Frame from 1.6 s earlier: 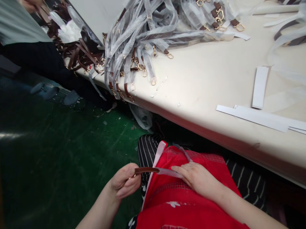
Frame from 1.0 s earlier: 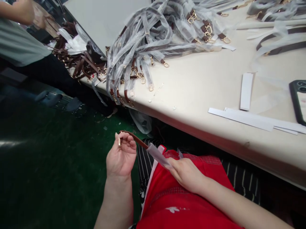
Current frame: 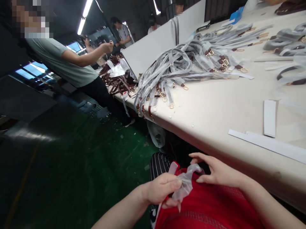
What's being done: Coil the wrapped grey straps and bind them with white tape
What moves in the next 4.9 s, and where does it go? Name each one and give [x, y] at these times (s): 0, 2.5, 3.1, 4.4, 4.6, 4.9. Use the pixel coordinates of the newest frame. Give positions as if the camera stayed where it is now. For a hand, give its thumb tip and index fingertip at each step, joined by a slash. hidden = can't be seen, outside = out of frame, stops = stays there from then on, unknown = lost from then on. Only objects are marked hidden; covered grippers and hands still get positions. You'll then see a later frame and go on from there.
brown strap in grey wrap with gold clasps: [185, 181] [153, 159] [161, 162] [156, 158] [154, 158] [169, 171]
left hand: [181, 179]/[178, 199] [83, 166]/[81, 191] [125, 162]/[122, 187] [131, 163]/[139, 161] [136, 158]/[144, 153] [166, 170]/[171, 158]
right hand: [197, 180]/[189, 158] [189, 170]/[188, 171] [165, 171]/[158, 167] [166, 167]/[157, 158] [165, 168]/[163, 172] [166, 186]/[176, 188]

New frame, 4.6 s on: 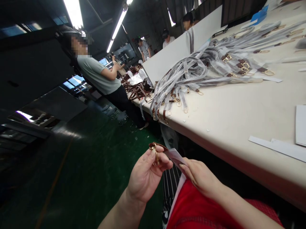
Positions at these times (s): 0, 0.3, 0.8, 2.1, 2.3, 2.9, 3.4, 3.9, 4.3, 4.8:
brown strap in grey wrap with gold clasps: [171, 155] [184, 169] [185, 188] [226, 164] [212, 169] [188, 158] [204, 175] [180, 149] [183, 155] [203, 177]
left hand: [158, 150]/[164, 147] [181, 168]/[186, 158] [186, 186]/[178, 204] unknown
right hand: [181, 165]/[178, 169] [182, 181]/[192, 185] [186, 188]/[180, 178] [232, 173]/[231, 165] [219, 187]/[213, 165] unknown

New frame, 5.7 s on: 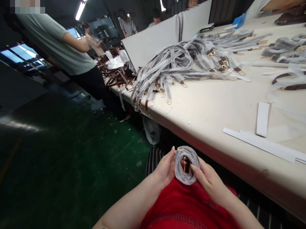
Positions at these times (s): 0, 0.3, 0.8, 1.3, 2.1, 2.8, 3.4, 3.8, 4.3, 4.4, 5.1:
brown strap in grey wrap with gold clasps: [186, 165] [188, 192] [181, 158] [193, 175] [217, 195] [273, 180] outside outside [248, 197] [231, 185] [215, 175]
white paper strip: [270, 144] [270, 144] [270, 144] [270, 144] [270, 144] [270, 144] [270, 144] [247, 137] [256, 149] [260, 159] [230, 171]
left hand: [172, 145]/[183, 155] [193, 203]/[200, 173] [182, 147]/[181, 144] [197, 158]/[195, 163] [223, 175]/[222, 174] [279, 158]/[274, 163] outside outside/[305, 220] [250, 175]/[248, 183] [232, 167]/[233, 175] [214, 161]/[221, 164]
right hand: [191, 165]/[187, 166] [189, 184]/[192, 188] [193, 154]/[189, 165] [198, 170]/[194, 172] [216, 186]/[213, 181] [276, 179]/[260, 170] outside [276, 149]/[271, 144] [305, 164]/[292, 163] outside/[298, 184] [228, 184]/[234, 199]

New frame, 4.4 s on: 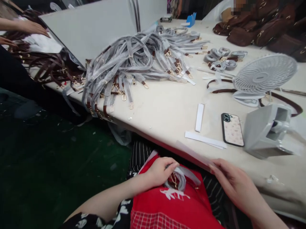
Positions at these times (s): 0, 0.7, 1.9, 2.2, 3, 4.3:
brown strap in grey wrap with gold clasps: [177, 179] [167, 176] [182, 180] [181, 188] [181, 186] [187, 162]
white paper strip: [194, 154] [177, 167] [183, 161] [184, 169] [186, 167] [184, 165]
left hand: [178, 165]/[180, 170] [167, 164]/[172, 164] [183, 179]/[183, 182] [183, 170]/[178, 179] [184, 174]/[181, 165] [187, 158]/[185, 154]
right hand: [211, 169]/[207, 169] [174, 181]/[177, 191] [181, 163]/[180, 171] [184, 165]/[184, 175] [185, 171]/[186, 175] [265, 176]/[268, 165]

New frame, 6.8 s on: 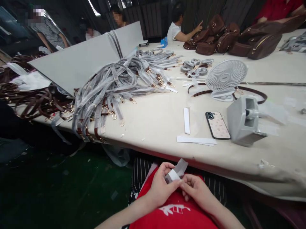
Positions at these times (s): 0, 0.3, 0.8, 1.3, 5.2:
brown strap in grey wrap with gold clasps: [176, 173] [174, 167] [179, 181] [179, 180] hidden
white paper strip: [174, 176] [170, 167] [175, 173] [171, 174] hidden
left hand: [181, 180]/[173, 169] [177, 171]/[173, 164] [182, 180]/[180, 172] [172, 169]/[173, 163] unknown
right hand: [179, 182]/[184, 189] [178, 181]/[177, 182] [188, 183]/[178, 164] [185, 172]/[177, 171] unknown

